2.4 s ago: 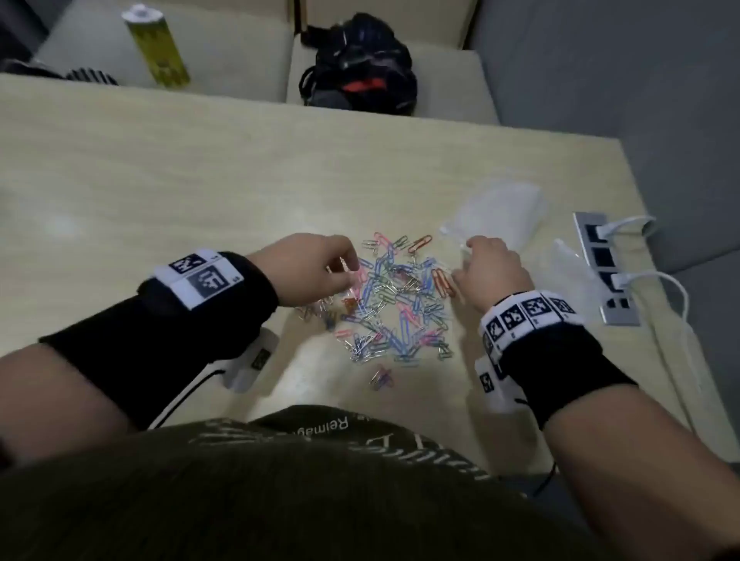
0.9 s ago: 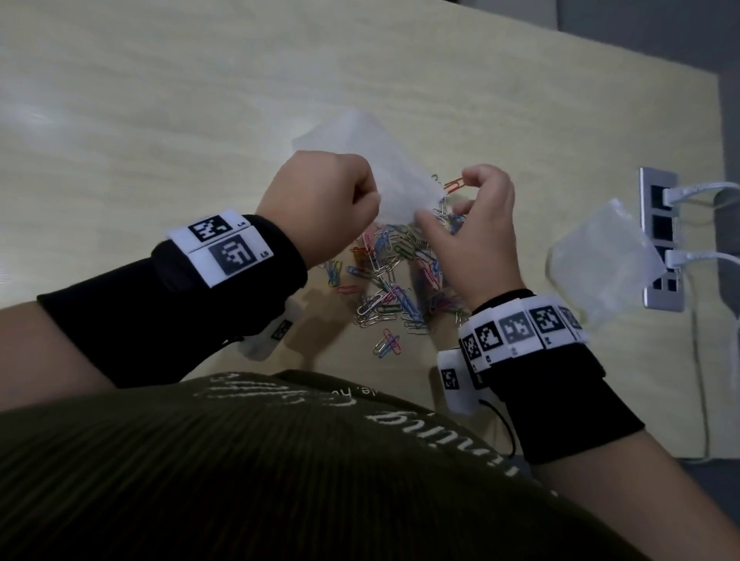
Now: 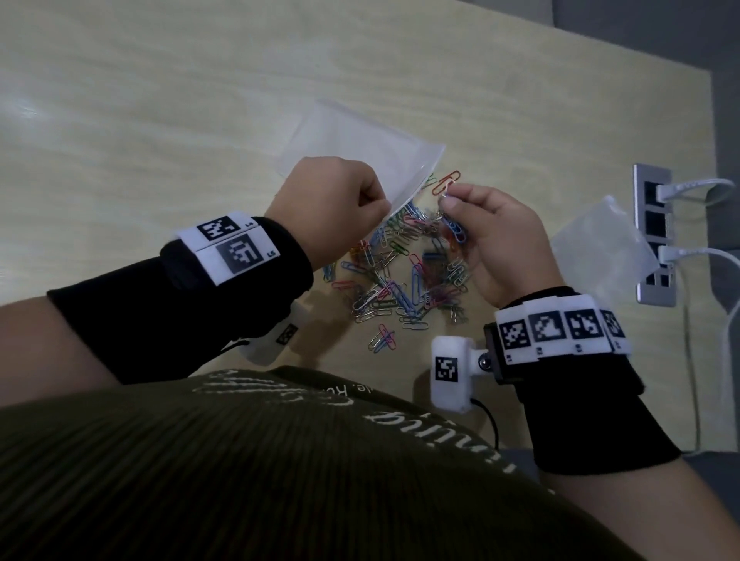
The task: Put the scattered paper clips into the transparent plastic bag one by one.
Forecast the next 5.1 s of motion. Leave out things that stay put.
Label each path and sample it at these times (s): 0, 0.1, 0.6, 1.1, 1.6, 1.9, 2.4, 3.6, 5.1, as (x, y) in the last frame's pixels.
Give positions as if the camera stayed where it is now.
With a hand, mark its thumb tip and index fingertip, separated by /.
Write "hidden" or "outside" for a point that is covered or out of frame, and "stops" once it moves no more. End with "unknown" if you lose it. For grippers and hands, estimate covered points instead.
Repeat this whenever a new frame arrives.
translucent plastic bag: (364, 148) (365, 149) (355, 164) (318, 172) (351, 170) (348, 169) (340, 162) (341, 163) (325, 161)
bunch of blue, red and white paper clips: (452, 224) (447, 216) (433, 213) (414, 222) hidden hidden hidden hidden hidden
small bunch of colored paper clips: hidden hidden hidden hidden hidden hidden (415, 227) (399, 219) hidden
left hand: (385, 193)/(377, 203) (391, 198)/(383, 207) (398, 206)/(382, 218) (397, 201)/(390, 206) (387, 198)/(377, 209) (373, 197)/(365, 210) (366, 199)/(358, 210) (379, 201)/(372, 210) (357, 198)/(350, 210)
right hand: (445, 205)/(449, 194) (440, 195)/(444, 183) (430, 192)/(432, 179) (407, 213)/(401, 203) (417, 216)/(422, 186) (450, 200)/(454, 179) (431, 232)/(425, 227) (400, 211)/(402, 204) (424, 235)/(426, 227)

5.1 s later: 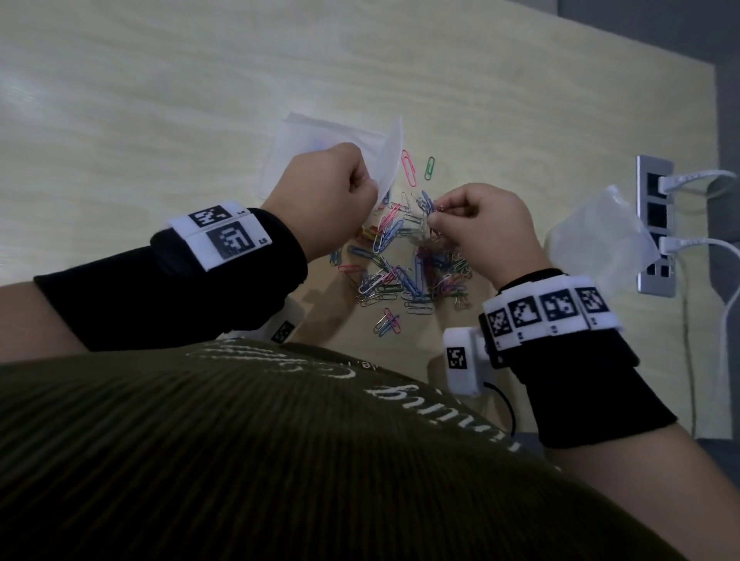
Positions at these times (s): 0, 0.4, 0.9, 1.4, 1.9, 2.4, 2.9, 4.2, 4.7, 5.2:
translucent plastic bag: (335, 141) (345, 149) (330, 145) (317, 135) (320, 137) (337, 146) (331, 148) (339, 156) stops
bunch of silver and blue paper clips: (427, 213) (407, 191) hidden hidden hidden hidden hidden hidden hidden hidden
bunch of pink, yellow and blue paper clips: hidden hidden hidden (382, 195) (390, 215) (409, 191) (390, 189) hidden hidden hidden
bunch of green and pink paper clips: hidden hidden hidden hidden hidden hidden hidden (443, 227) (407, 195) (395, 198)
left hand: (366, 180)/(359, 191) (390, 192)/(381, 202) (373, 180)/(365, 189) (337, 164)/(333, 176) (345, 174)/(338, 186) (370, 188)/(363, 200) (372, 189)/(366, 200) (371, 197)/(365, 209) (381, 207)/(375, 216) (376, 199)/(369, 208)
right hand: (431, 219)/(433, 211) (411, 187)/(411, 184) (412, 165)/(399, 157) (363, 213)/(382, 166) (408, 217)/(401, 211) (414, 171)/(403, 168) (413, 174)/(401, 165) (441, 234)/(433, 228) (409, 200)/(404, 198) (420, 189)/(414, 178)

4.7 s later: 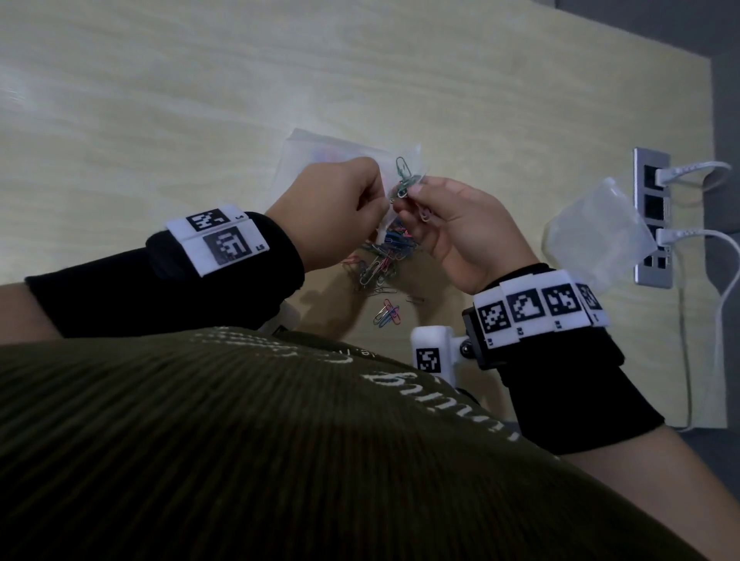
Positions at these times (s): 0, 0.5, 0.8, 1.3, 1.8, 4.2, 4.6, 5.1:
translucent plastic bag: (345, 153) (343, 148) (346, 146) (346, 142) (338, 145) (291, 140) (281, 125) (275, 132)
small bunch of blue paper clips: hidden hidden (424, 222) (430, 211) (410, 175) hidden hidden hidden
bunch of red and blue paper clips: hidden hidden hidden hidden hidden (360, 164) (312, 134) (328, 146)
left hand: (382, 196)/(375, 206) (376, 189)/(369, 198) (372, 187)/(365, 195) (371, 183)/(363, 192) (376, 190)/(370, 197) (338, 162)/(336, 172) (279, 129)/(283, 141) (308, 147)/(310, 157)
right hand: (409, 190)/(404, 187) (420, 179)/(414, 168) (406, 238)/(423, 202) (432, 217)/(425, 213) (408, 177)/(407, 179) (386, 149)/(375, 144) (342, 180)/(358, 137) (385, 205)/(374, 196)

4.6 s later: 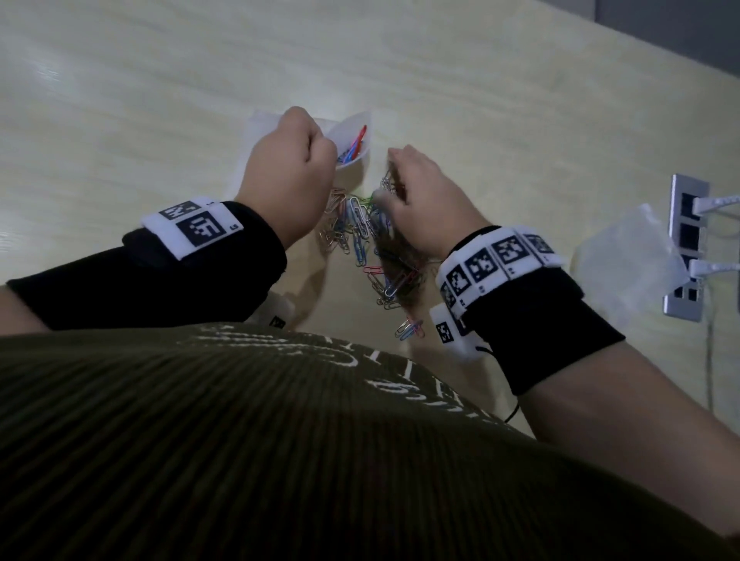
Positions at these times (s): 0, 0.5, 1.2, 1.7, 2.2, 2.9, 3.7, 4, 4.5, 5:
translucent plastic bag: (324, 134) (318, 142) (331, 156) (323, 157) (319, 156) (317, 159) (314, 146) (325, 159) (382, 215) (387, 219)
pile of colored paper clips: (376, 243) (376, 243) (376, 243) (376, 243) (376, 243) (376, 243) (424, 233) (419, 243) (422, 297) (422, 297)
bunch of red and blue paper clips: (354, 146) (369, 159) hidden hidden hidden hidden hidden hidden hidden hidden
bunch of white and mixed paper clips: hidden (395, 213) (418, 174) (406, 190) (394, 182) (386, 192) (325, 149) (333, 167) (400, 210) (397, 219)
left hand: (322, 139)/(324, 150) (349, 158)/(349, 168) (380, 185)/(373, 193) (381, 180)/(377, 186) (377, 178)/(374, 183) (372, 176)/(369, 186) (287, 127)/(295, 143) (304, 147)/(311, 164) (375, 195)/(375, 207) (378, 199)/(373, 207)
right hand: (375, 190)/(393, 147) (416, 218)/(405, 208) (417, 187)/(420, 179) (406, 203)/(399, 206) (390, 192)/(392, 203) (407, 179)/(391, 161) (334, 269)/(343, 203) (321, 278)/(332, 209) (396, 254)/(402, 216) (436, 234)/(434, 227)

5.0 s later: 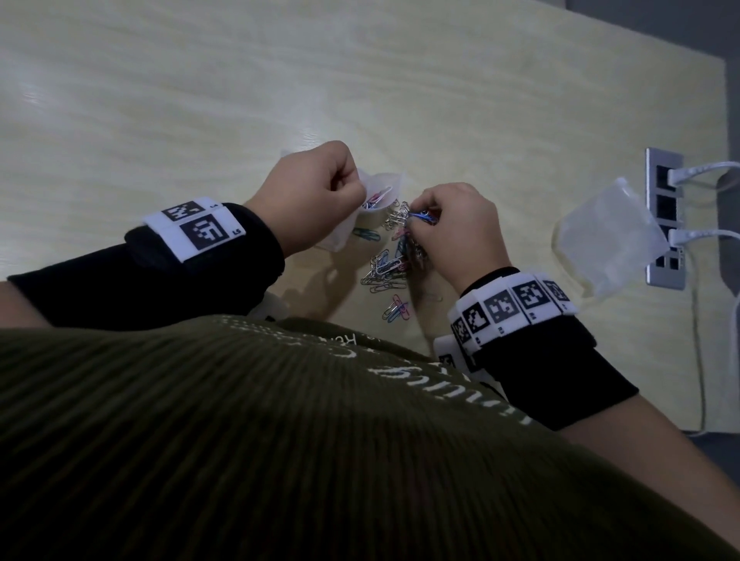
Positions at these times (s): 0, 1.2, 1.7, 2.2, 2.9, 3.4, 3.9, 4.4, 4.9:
translucent plastic bag: (364, 200) (360, 196) (367, 181) (361, 176) (355, 190) (360, 191) (365, 191) (370, 203) (377, 197)
bunch of blue and orange paper clips: (416, 216) (374, 189) (375, 175) (369, 170) hidden hidden hidden hidden hidden
bunch of green and blue paper clips: hidden hidden hidden hidden hidden (383, 214) (428, 171) (393, 198) hidden
left hand: (354, 181)/(349, 188) (362, 173)/(357, 177) (361, 162)/(360, 167) (328, 142)/(330, 153) (346, 161)/(337, 173) (349, 172)/(339, 186) (355, 175)/(348, 189) (372, 183)/(363, 198) (372, 191)/(363, 204)
right hand: (416, 216)/(413, 209) (400, 195)/(378, 193) (397, 167)/(406, 194) (406, 166)/(407, 185) (370, 213)/(393, 183) (393, 216)/(389, 212) (421, 188)/(424, 180) (394, 208)/(389, 206) (414, 206)/(440, 198)

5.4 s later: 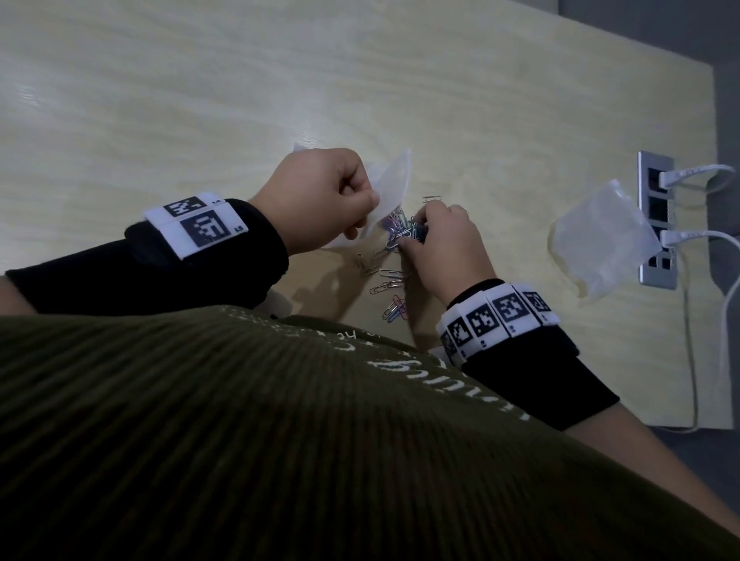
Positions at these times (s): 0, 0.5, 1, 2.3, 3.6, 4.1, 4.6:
translucent plastic bag: (379, 191) (375, 191) (375, 193) (373, 193) (373, 198) (367, 196) (330, 181)
bunch of white, green and blue paper clips: (414, 230) (441, 188) (408, 188) hidden hidden hidden hidden
bunch of green, blue and red paper clips: hidden hidden hidden hidden (402, 168) (377, 186) (347, 153)
left hand: (374, 193)/(364, 206) (368, 187)/(359, 201) (367, 184)/(358, 196) (362, 185)/(355, 198) (368, 187)/(361, 199) (356, 182)/(351, 194) (318, 151)/(313, 162)
right hand: (403, 234)/(417, 220) (429, 195)/(434, 178) (412, 193)/(400, 181) (440, 189)/(435, 175) (403, 169)/(407, 165) (408, 165)/(398, 152) (372, 203)/(384, 159)

